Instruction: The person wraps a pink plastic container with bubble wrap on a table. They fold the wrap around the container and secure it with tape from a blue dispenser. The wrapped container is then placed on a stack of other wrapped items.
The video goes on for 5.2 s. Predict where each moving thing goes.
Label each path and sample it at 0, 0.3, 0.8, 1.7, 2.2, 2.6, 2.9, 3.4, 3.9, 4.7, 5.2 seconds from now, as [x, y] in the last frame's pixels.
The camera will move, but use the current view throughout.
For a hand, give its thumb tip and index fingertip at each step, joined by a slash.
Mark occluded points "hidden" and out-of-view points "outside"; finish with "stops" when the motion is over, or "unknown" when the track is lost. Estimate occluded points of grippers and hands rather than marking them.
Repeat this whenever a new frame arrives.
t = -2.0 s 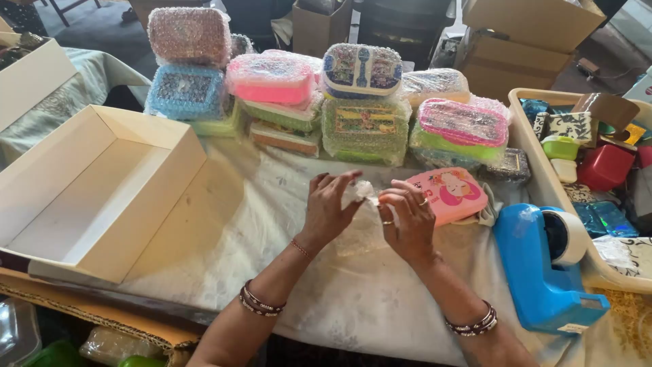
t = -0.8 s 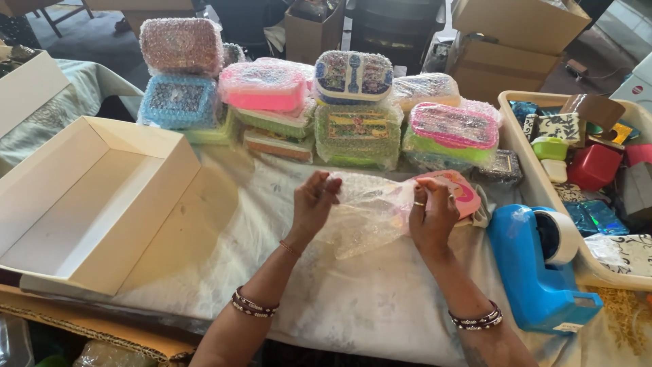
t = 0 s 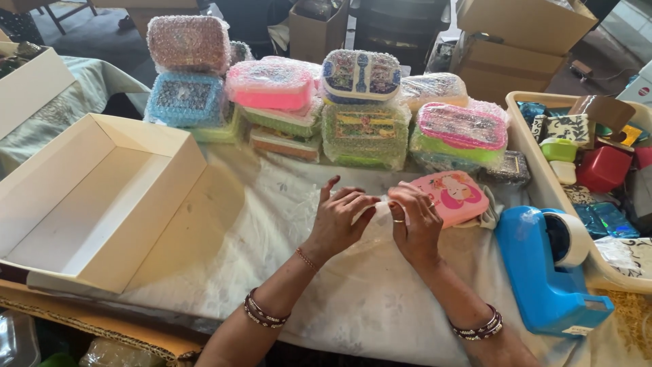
clear bubble wrap sheet: [375, 222] [370, 219] [364, 222] [359, 224] [356, 228] [353, 223] [356, 215] [345, 225] [366, 208] [373, 206] [357, 182]
left hand: [373, 210]/[377, 201] [366, 203]/[362, 200] [358, 196]/[356, 193] [357, 190]/[348, 193] [364, 196]/[357, 190] [343, 181]/[344, 185] [337, 176]/[335, 181] [342, 178]/[333, 175] [334, 171]/[326, 166] [328, 170]/[333, 181] [316, 171]/[326, 173]
right hand: [392, 201]/[393, 194] [370, 215]/[380, 200] [378, 214]/[382, 213] [391, 205]/[412, 182] [379, 206]/[389, 193] [385, 207]/[388, 205] [399, 199]/[412, 184] [365, 217]/[370, 212] [414, 201]/[406, 181] [434, 187]/[438, 176] [366, 222]/[377, 209]

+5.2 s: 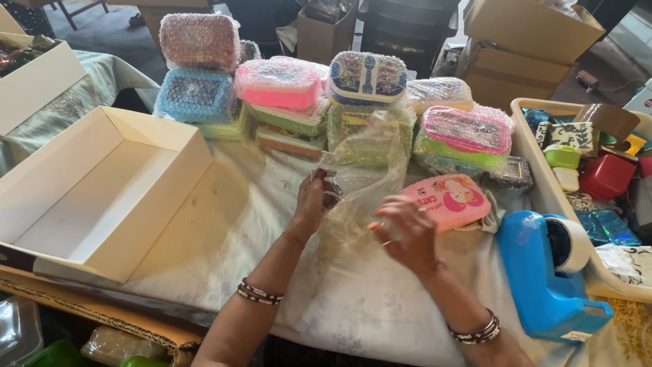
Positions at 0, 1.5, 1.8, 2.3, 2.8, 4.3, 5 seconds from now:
pink lunch box with cartoon lid: [445, 203] [445, 203] [445, 203] [445, 203] [445, 203] [436, 206] [421, 221]
clear bubble wrap sheet: [362, 183] [349, 201] [348, 200] [338, 185] [371, 223] [359, 221] [350, 222]
left hand: [321, 171]/[331, 173] [332, 171]/[329, 175] [327, 167]/[323, 172] [293, 156]/[299, 164] [358, 209]/[377, 216] [372, 249]/[374, 209] [368, 255]/[371, 201]
right hand: [370, 222]/[381, 209] [373, 217]/[375, 208] [373, 214]/[376, 214] [397, 201]/[399, 199] [428, 188]/[430, 182] [459, 182]/[471, 176] [451, 191]/[441, 184]

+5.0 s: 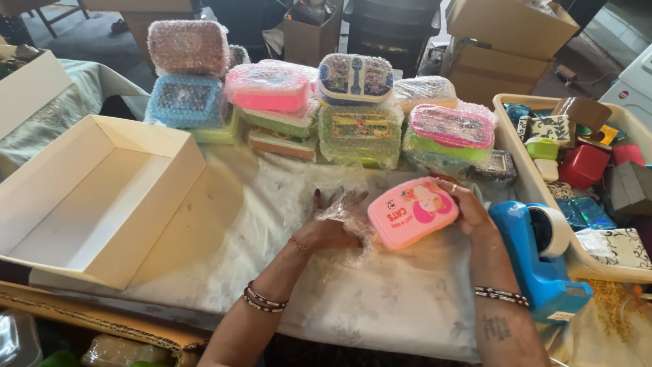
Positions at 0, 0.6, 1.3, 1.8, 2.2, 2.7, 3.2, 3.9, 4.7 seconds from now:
pink lunch box with cartoon lid: [413, 212] [433, 183] [431, 180] [429, 182] [410, 189] [404, 196] [402, 192] [418, 181] [391, 198]
clear bubble wrap sheet: [344, 217] [349, 225] [376, 220] [370, 231] [372, 238] [370, 244] stops
left hand: [363, 248]/[364, 195] [369, 250]/[370, 209] [409, 260]/[408, 220] [406, 253]/[409, 222] [398, 232]/[410, 222] [418, 294]/[432, 252] [418, 291]/[430, 247] [420, 293]/[431, 247] [418, 292]/[422, 255]
right hand: [440, 182]/[430, 176] [473, 174]/[458, 169] [474, 177]/[456, 171] [477, 175]/[466, 164] [445, 181]/[444, 170] [420, 193]/[431, 177] [417, 193]/[433, 173] [423, 190]/[448, 167] [399, 214]/[418, 179]

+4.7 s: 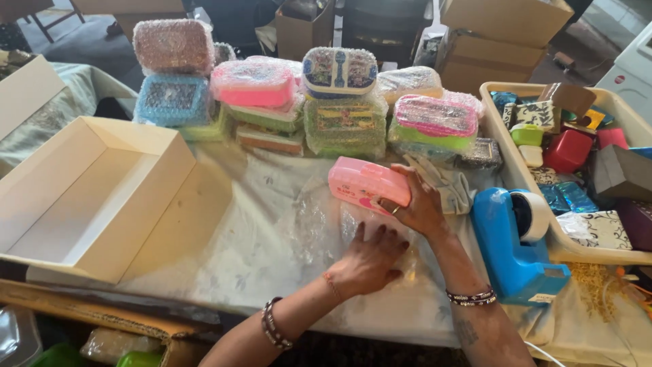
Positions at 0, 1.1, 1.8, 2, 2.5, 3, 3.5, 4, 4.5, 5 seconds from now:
pink lunch box with cartoon lid: [369, 186] [346, 201] [354, 225] [356, 225] [357, 225] [373, 229] [369, 231] [369, 231] [372, 218] [374, 209]
clear bubble wrap sheet: [354, 236] [373, 261] [373, 261] [373, 261] [373, 261] [391, 252] [377, 247] [378, 230] [376, 225] [378, 217]
left hand: [399, 277]/[403, 242] [379, 228]/[375, 220] [360, 250]/[343, 227] [357, 259]/[344, 233] [360, 252]/[345, 233] [378, 252]/[366, 221] [359, 201]/[350, 180] [349, 172]/[344, 171] [340, 164]/[336, 165] [350, 170]/[339, 174]
right hand: [378, 202]/[395, 166] [363, 218]/[370, 182] [364, 240]/[372, 220] [377, 259]/[377, 230] [416, 303]/[422, 275] [464, 269]/[459, 259] [406, 195]/[408, 186] [426, 180]/[431, 167] [357, 241]/[357, 204] [360, 228]/[366, 193]

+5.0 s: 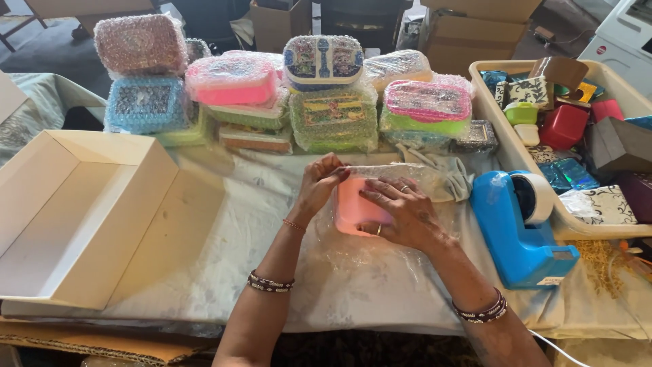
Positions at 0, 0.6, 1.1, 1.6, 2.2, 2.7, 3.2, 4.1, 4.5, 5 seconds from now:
pink lunch box with cartoon lid: [373, 207] [377, 209] [378, 211] [377, 210] [385, 207] stops
left hand: [345, 168]/[334, 174] [360, 196]/[353, 190] [384, 195]/[385, 174] [380, 199]/[377, 190] [389, 232]/[385, 196] [388, 232]/[385, 195] [388, 232]/[385, 194] [388, 231]/[386, 196] stops
right hand: [360, 228]/[364, 192] [368, 230]/[381, 170] [371, 224]/[379, 196] [388, 202]/[383, 182] [412, 185]/[407, 173] [430, 275]/[418, 244] [403, 211]/[407, 207] [396, 206]/[400, 201] [400, 193]/[407, 194] [406, 193]/[407, 184]

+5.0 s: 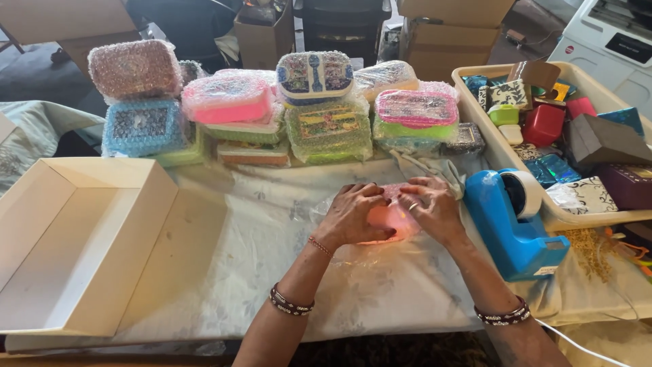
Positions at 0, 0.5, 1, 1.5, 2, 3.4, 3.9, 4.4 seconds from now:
left hand: [391, 235]/[387, 204] [392, 236]/[388, 202] [392, 235]/[387, 203] [391, 236]/[389, 202] [392, 237]/[391, 202] [393, 231]/[394, 197] [395, 229]/[391, 197] [378, 291]/[362, 254]
right hand: [405, 196]/[405, 187] [406, 218]/[404, 207] [413, 210]/[414, 209] [402, 201]/[412, 191] [399, 200]/[404, 193] [397, 187]/[395, 182] [390, 188]/[384, 180] [390, 188]/[384, 182]

